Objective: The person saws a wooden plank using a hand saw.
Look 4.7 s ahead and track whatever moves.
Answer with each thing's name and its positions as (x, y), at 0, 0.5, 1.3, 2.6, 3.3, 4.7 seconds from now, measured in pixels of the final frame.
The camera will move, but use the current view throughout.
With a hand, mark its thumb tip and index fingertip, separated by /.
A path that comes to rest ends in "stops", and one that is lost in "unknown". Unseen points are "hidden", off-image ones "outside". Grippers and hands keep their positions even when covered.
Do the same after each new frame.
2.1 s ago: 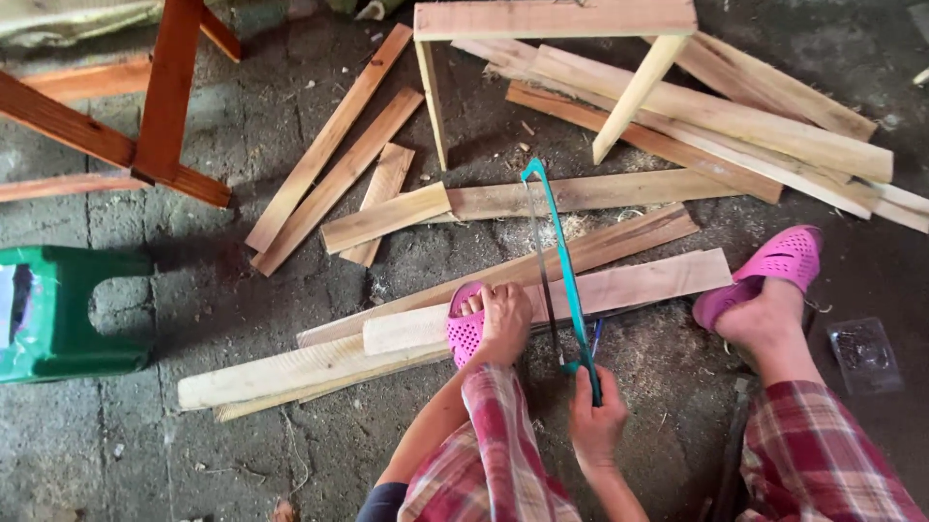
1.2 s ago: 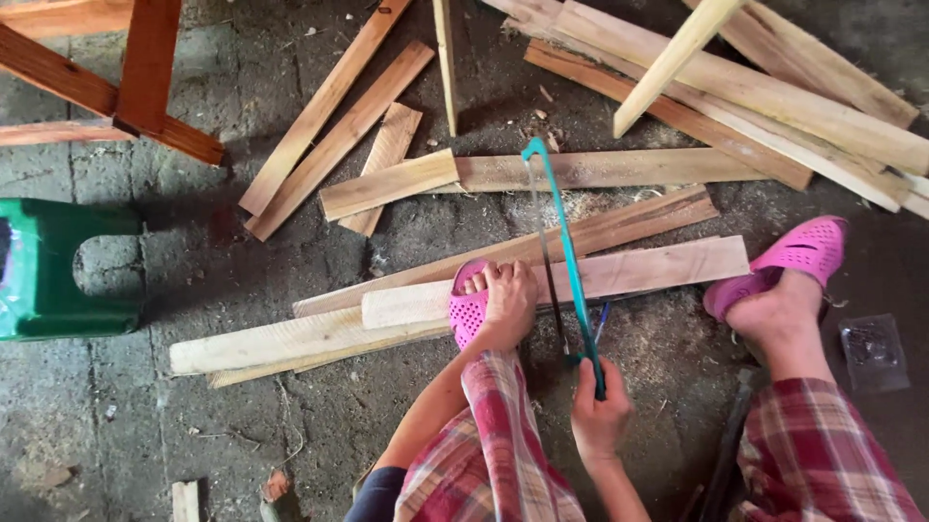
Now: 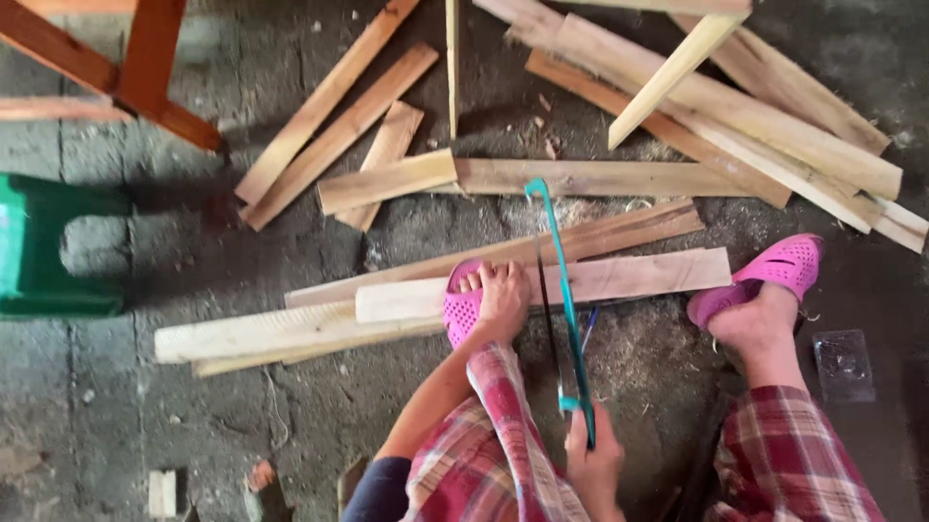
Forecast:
teal hacksaw: (566, 297) (572, 331) (552, 295) (564, 317) (552, 290) (570, 307)
right hand: (575, 411)/(576, 392) (593, 442)/(605, 422) (565, 407)/(575, 386) (583, 434)/(589, 418) (568, 408)/(565, 393) (603, 426)/(592, 415)

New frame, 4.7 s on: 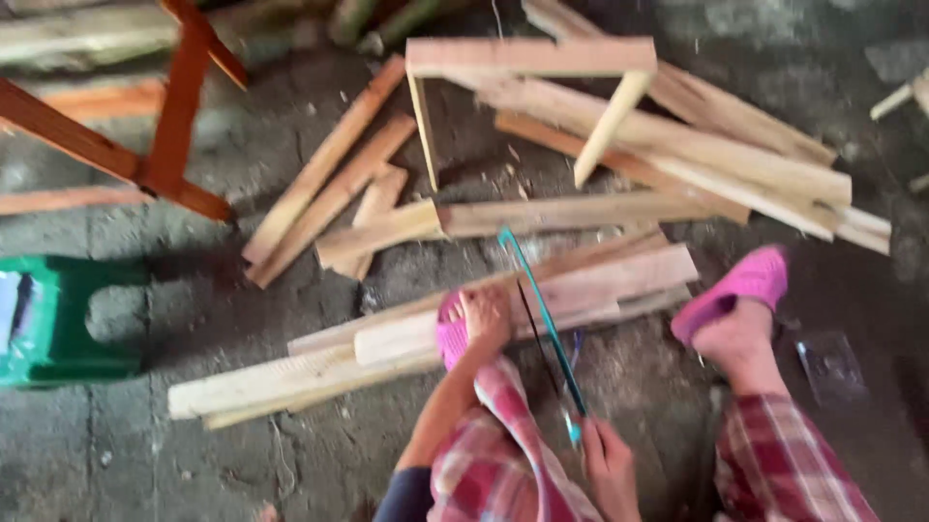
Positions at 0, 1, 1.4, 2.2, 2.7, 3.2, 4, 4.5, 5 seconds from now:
teal hacksaw: (547, 326) (534, 303) (533, 294) (520, 249) (518, 251) (523, 285) (544, 284) (547, 290) (562, 283)
short wooden plank: (377, 233) (377, 233) (377, 233) (377, 233) (377, 233) (377, 233) (375, 243) (298, 282) (258, 324)
left hand: (505, 314)/(503, 300) (500, 312)/(500, 293) (501, 312)/(500, 298) (501, 310)/(500, 301) (499, 307)/(500, 299) (492, 312)/(494, 298) (451, 239)/(453, 220) (372, 290)/(375, 256) (316, 309)/(310, 277)
right hand: (589, 434)/(579, 426) (555, 396)/(547, 385) (555, 393)/(543, 387) (542, 339)/(541, 335) (547, 331)/(539, 333) (547, 382)/(541, 372) (568, 379)/(556, 368) (571, 385)/(557, 374) (582, 387)/(568, 381)

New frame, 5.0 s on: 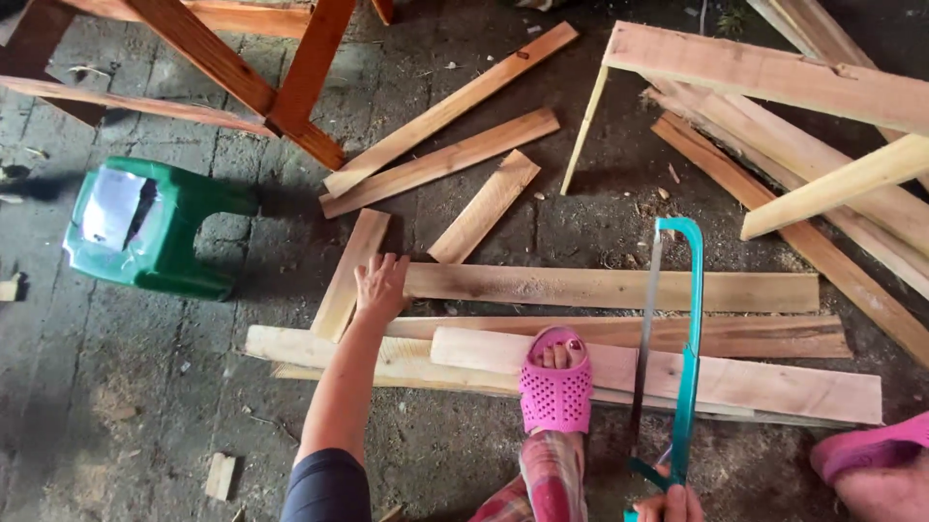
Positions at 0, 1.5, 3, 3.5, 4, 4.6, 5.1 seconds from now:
teal hacksaw: (691, 355) (698, 357) hidden hidden (695, 379) (675, 367) (664, 365)
short wooden plank: (350, 274) (350, 274) (350, 274) (351, 288) (479, 230) (477, 241) (477, 241)
long brownish wooden plank: (610, 287) (581, 293) (380, 276) (390, 279) stops
left hand: (401, 294)/(404, 259) (440, 299)/(439, 258) (359, 339)/(324, 336) (333, 321)/(335, 313) (455, 243)/(456, 238) (613, 401)/(612, 360) (606, 398)/(604, 368)

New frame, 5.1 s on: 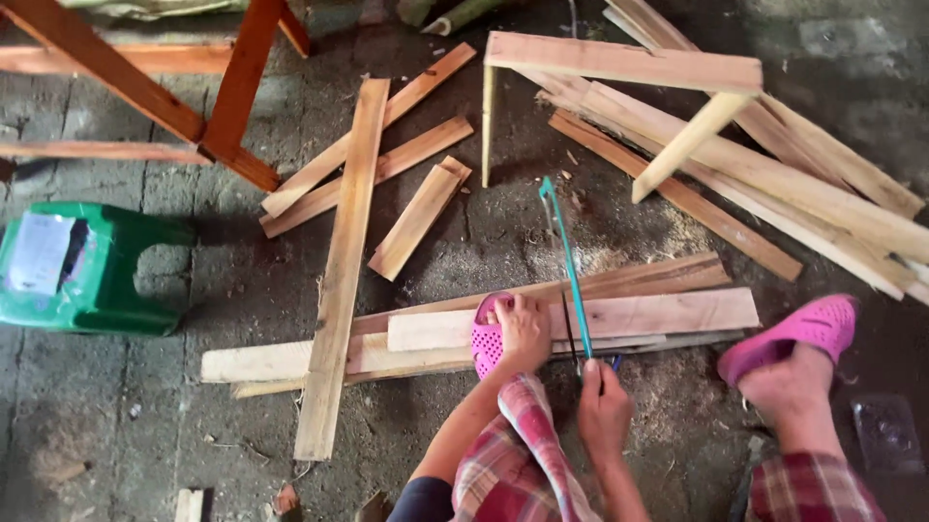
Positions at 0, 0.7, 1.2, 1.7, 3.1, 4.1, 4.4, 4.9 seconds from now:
teal hacksaw: (572, 278) (590, 312) (585, 317) (587, 321) (591, 320) (588, 314) (581, 266) (585, 319)
right hand: (593, 369)/(590, 364) (599, 427)/(590, 423) (593, 432)/(588, 422) (592, 435)/(584, 428) (596, 432)/(583, 426) (605, 423)/(585, 419) (605, 352)/(601, 352) (605, 426)/(593, 427)

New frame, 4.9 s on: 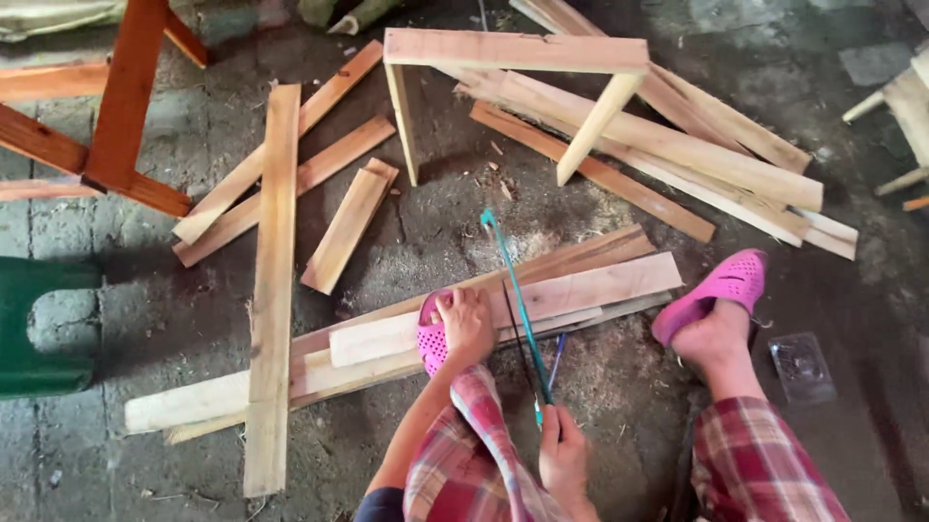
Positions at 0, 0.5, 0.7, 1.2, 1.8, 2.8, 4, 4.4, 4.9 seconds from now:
teal hacksaw: (523, 313) (528, 332) (523, 332) (545, 328) (520, 289) (506, 267) (512, 280) (510, 267) (511, 247)
right hand: (549, 416)/(539, 419) (558, 441)/(549, 436) (555, 442)/(549, 434) (578, 410)/(560, 404) (542, 393)/(552, 357) (526, 346)/(527, 359) (535, 381)/(522, 381) (533, 364)/(527, 358) (532, 339)/(526, 337)

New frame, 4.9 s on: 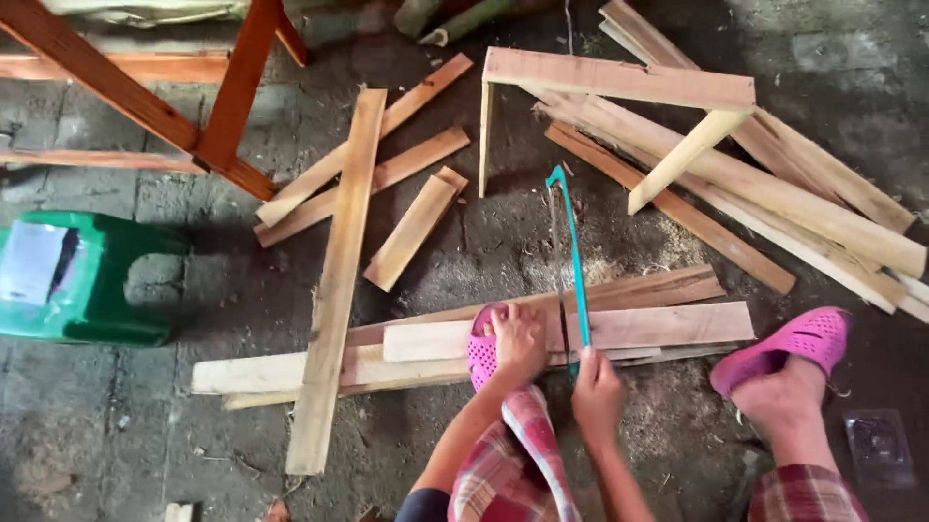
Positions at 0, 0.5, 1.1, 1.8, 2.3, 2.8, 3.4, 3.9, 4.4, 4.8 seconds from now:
teal hacksaw: (576, 264) (576, 283) (575, 285) (576, 325) (577, 335) (577, 346) (584, 351) (603, 344) (593, 320) (576, 285)
right hand: (588, 359)/(581, 357) (596, 374)/(585, 379) (594, 388)/(582, 388) (588, 436)/(575, 440) (592, 450)/(580, 446) (598, 458)/(585, 459) (598, 463)/(592, 461) (631, 487)/(640, 464) (607, 435)/(617, 418) (586, 390)/(587, 378)

